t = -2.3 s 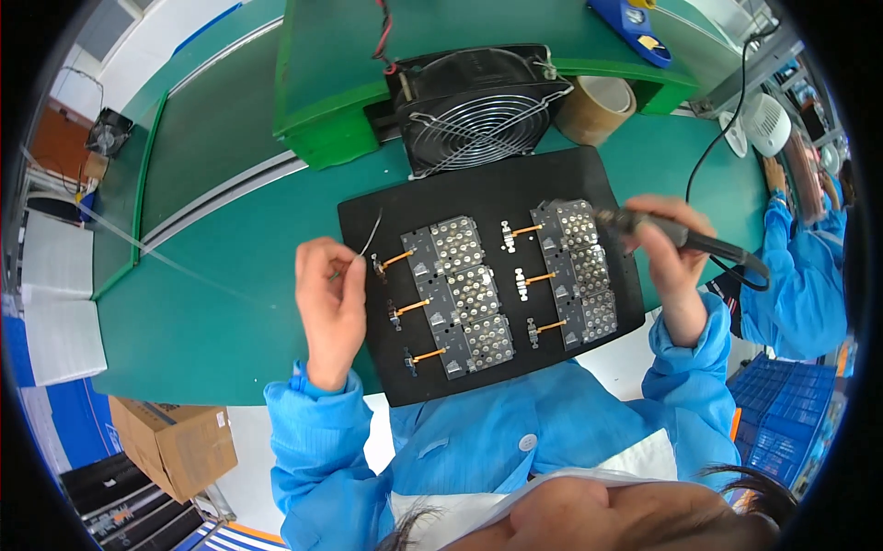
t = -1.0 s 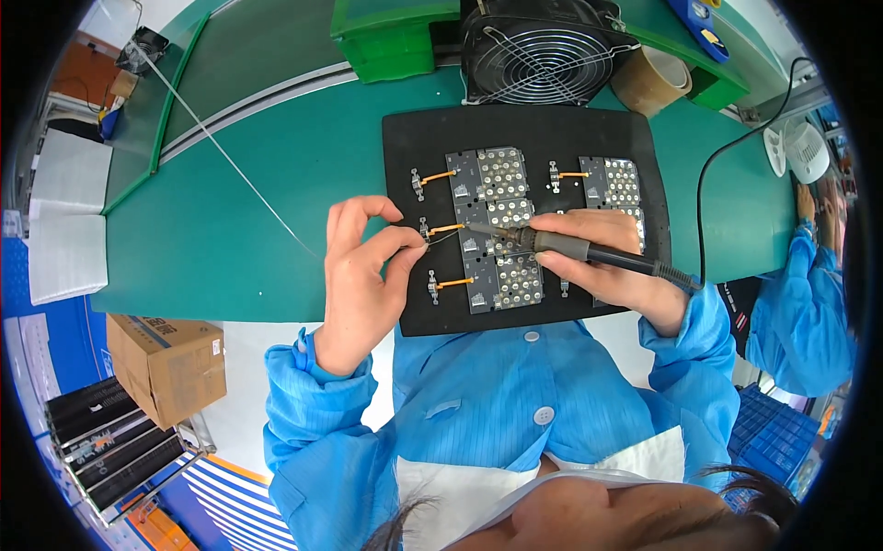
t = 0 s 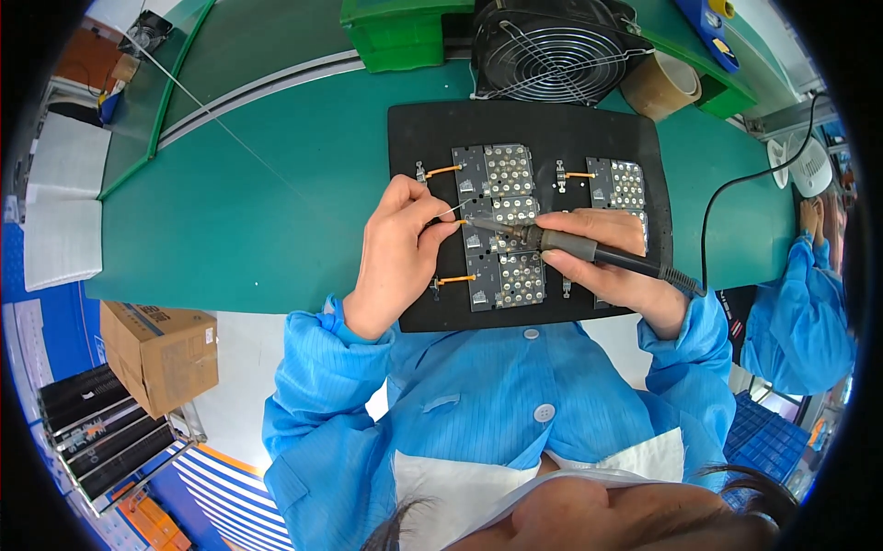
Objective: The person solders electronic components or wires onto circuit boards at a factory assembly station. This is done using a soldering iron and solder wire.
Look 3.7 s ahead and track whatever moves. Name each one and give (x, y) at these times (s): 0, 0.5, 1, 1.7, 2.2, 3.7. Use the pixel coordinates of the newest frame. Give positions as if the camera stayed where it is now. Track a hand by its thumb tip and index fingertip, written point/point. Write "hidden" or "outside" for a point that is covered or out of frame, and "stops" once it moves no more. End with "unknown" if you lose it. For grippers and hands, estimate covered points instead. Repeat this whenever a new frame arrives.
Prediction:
soldering iron: (577, 247) (579, 245) (578, 243) (745, 189) (656, 257) (587, 300)
thin silver solder wire: (255, 154) (257, 155) (258, 156) (210, 170) (232, 192) (269, 165)
right hand: (547, 261)/(543, 221) (547, 259)/(544, 220) (549, 258)/(545, 220) (725, 172)/(729, 151) (623, 251)/(628, 219) (556, 306)/(551, 274)

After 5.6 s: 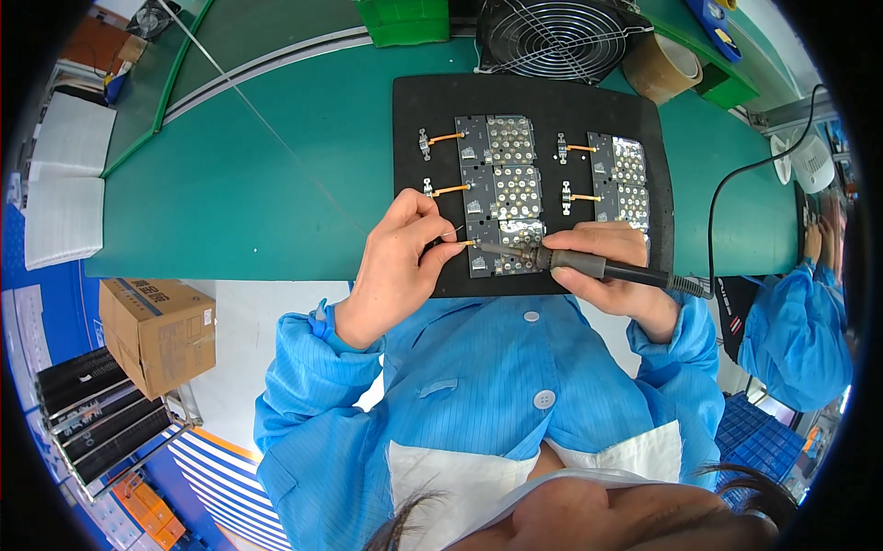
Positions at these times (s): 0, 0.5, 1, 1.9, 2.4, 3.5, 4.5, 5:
soldering iron: (586, 264) (632, 251) (715, 145) (668, 216) (671, 197) stops
thin silver solder wire: (276, 135) (241, 123) (301, 48) (370, 39) (380, 42) (398, 26) (368, 55) (372, 52)
left hand: (453, 246)/(448, 238) (445, 244)/(440, 232) (507, 203)/(506, 198) (533, 197)/(542, 190) (519, 175)/(527, 166) (535, 159)/(539, 153) (558, 161)/(558, 151) (560, 162)/(559, 153)
right hand: (554, 275)/(549, 241) (604, 258)/(601, 221) (698, 130)/(703, 106) (637, 224)/(639, 178) (649, 195)/(645, 169) stops

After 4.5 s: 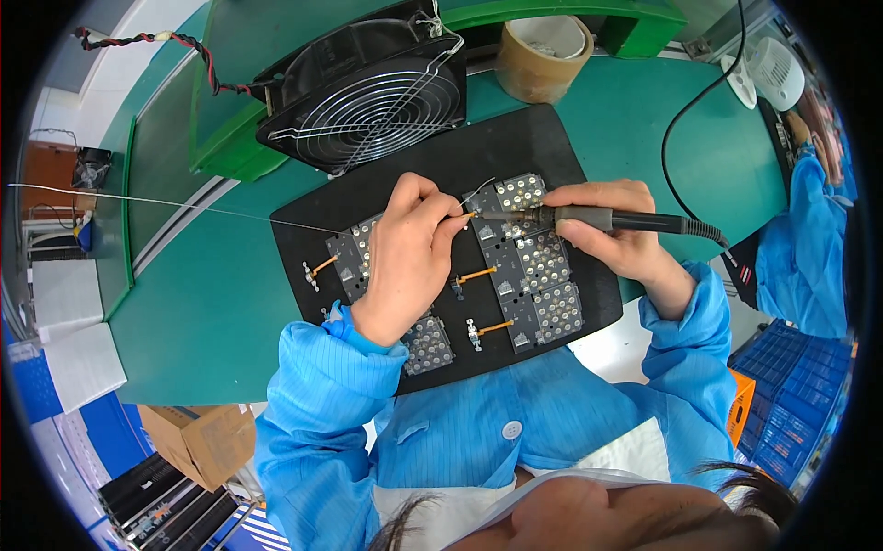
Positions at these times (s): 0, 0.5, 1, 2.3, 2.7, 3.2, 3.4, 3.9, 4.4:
soldering iron: (593, 218) (596, 217) (595, 216) (660, 158) (610, 286) stops
thin silver solder wire: (232, 214) (233, 209) (236, 213) (230, 237) (238, 243) (242, 220) (242, 221) (244, 235) (248, 235)
left hand: (457, 221)/(451, 213) (458, 222)/(454, 215) (459, 224)/(454, 217) (430, 282)/(427, 275) (443, 295)/(444, 290) (460, 284)/(459, 279) (463, 281)/(465, 277) (470, 273)/(466, 263) (473, 272)/(470, 263)
right hand: (560, 232)/(552, 201) (561, 231)/(554, 200) (559, 231)/(554, 201) (624, 158)/(632, 118) (574, 298)/(575, 263) stops

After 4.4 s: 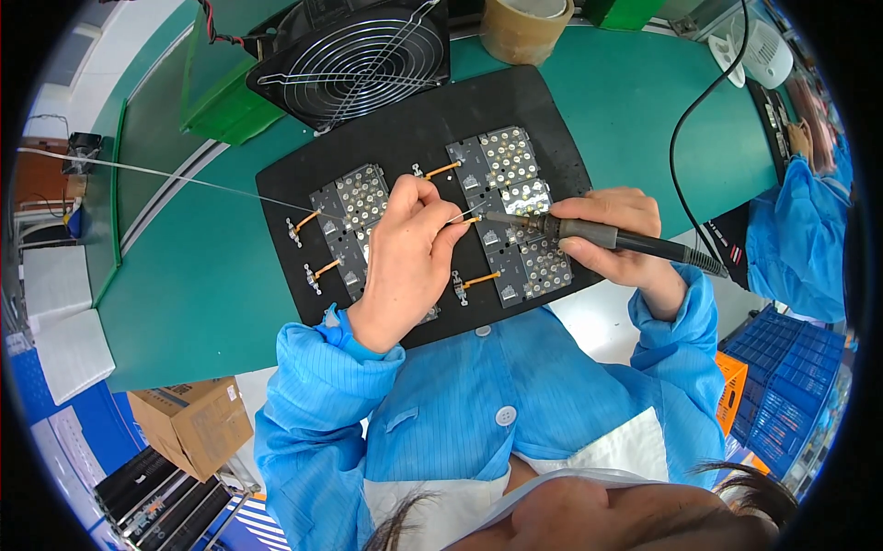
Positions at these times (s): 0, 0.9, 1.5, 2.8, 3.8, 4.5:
soldering iron: (597, 234) (609, 230) (620, 63) (610, 292) (614, 289) (616, 285)
thin silver solder wire: (232, 190) (233, 186) (227, 225) (245, 217) (243, 219) (251, 215)
left hand: (456, 227)/(453, 218) (456, 225)/(453, 218) (442, 267)/(436, 264) (460, 289)/(464, 281) (474, 292)/(462, 287) (479, 272)/(477, 264)
right hand: (562, 250)/(560, 208) (570, 245)/(568, 209) (589, 54)/(593, 24) (582, 305)/(577, 266) (586, 301)/(580, 262) (588, 297)/(581, 258)

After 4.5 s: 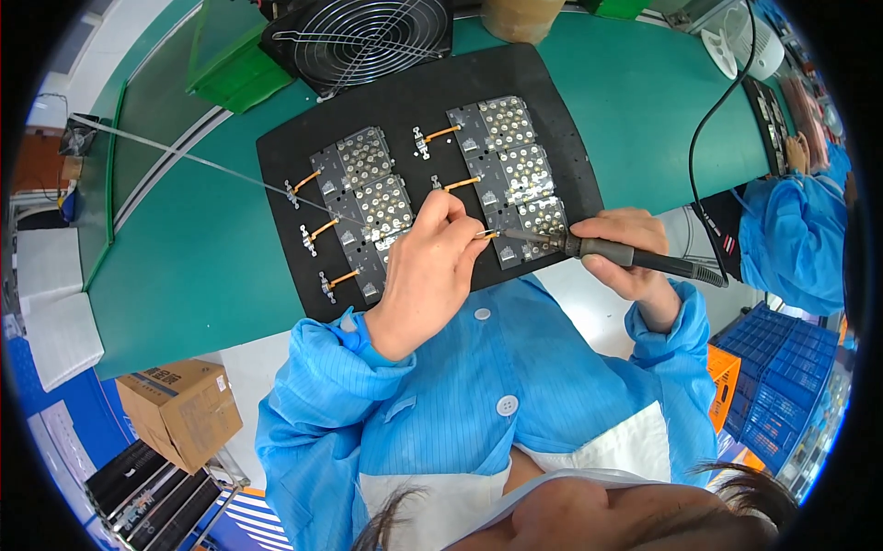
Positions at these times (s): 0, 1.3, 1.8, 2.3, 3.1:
soldering iron: (614, 252) (620, 254) (662, 206) (627, 65) (570, 169)
thin silver solder wire: (251, 179) hidden (259, 166) (141, 273) hidden
black tray of circuit boards: (432, 176) (432, 176) (432, 176) (432, 176) (372, 208)
right hand: (587, 264)/(579, 226) (586, 268)/(582, 233) (635, 207)/(626, 177) (599, 56)/(592, 24) (561, 186)/(555, 164)

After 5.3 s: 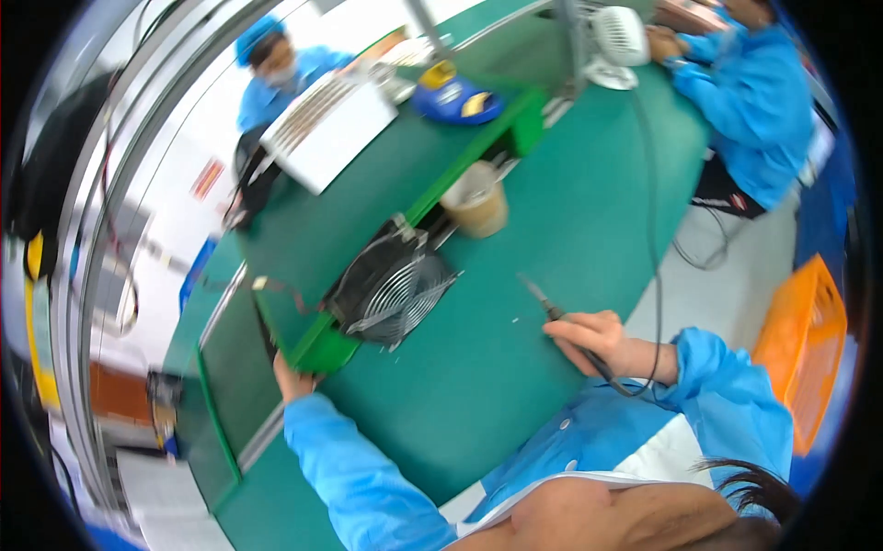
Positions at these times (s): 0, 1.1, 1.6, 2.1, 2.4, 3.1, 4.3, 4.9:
thin silver solder wire: hidden hidden (271, 402) (265, 427) stops
left hand: (289, 341)/(297, 333) (255, 437)/(280, 434) (508, 411)/(512, 400) stops

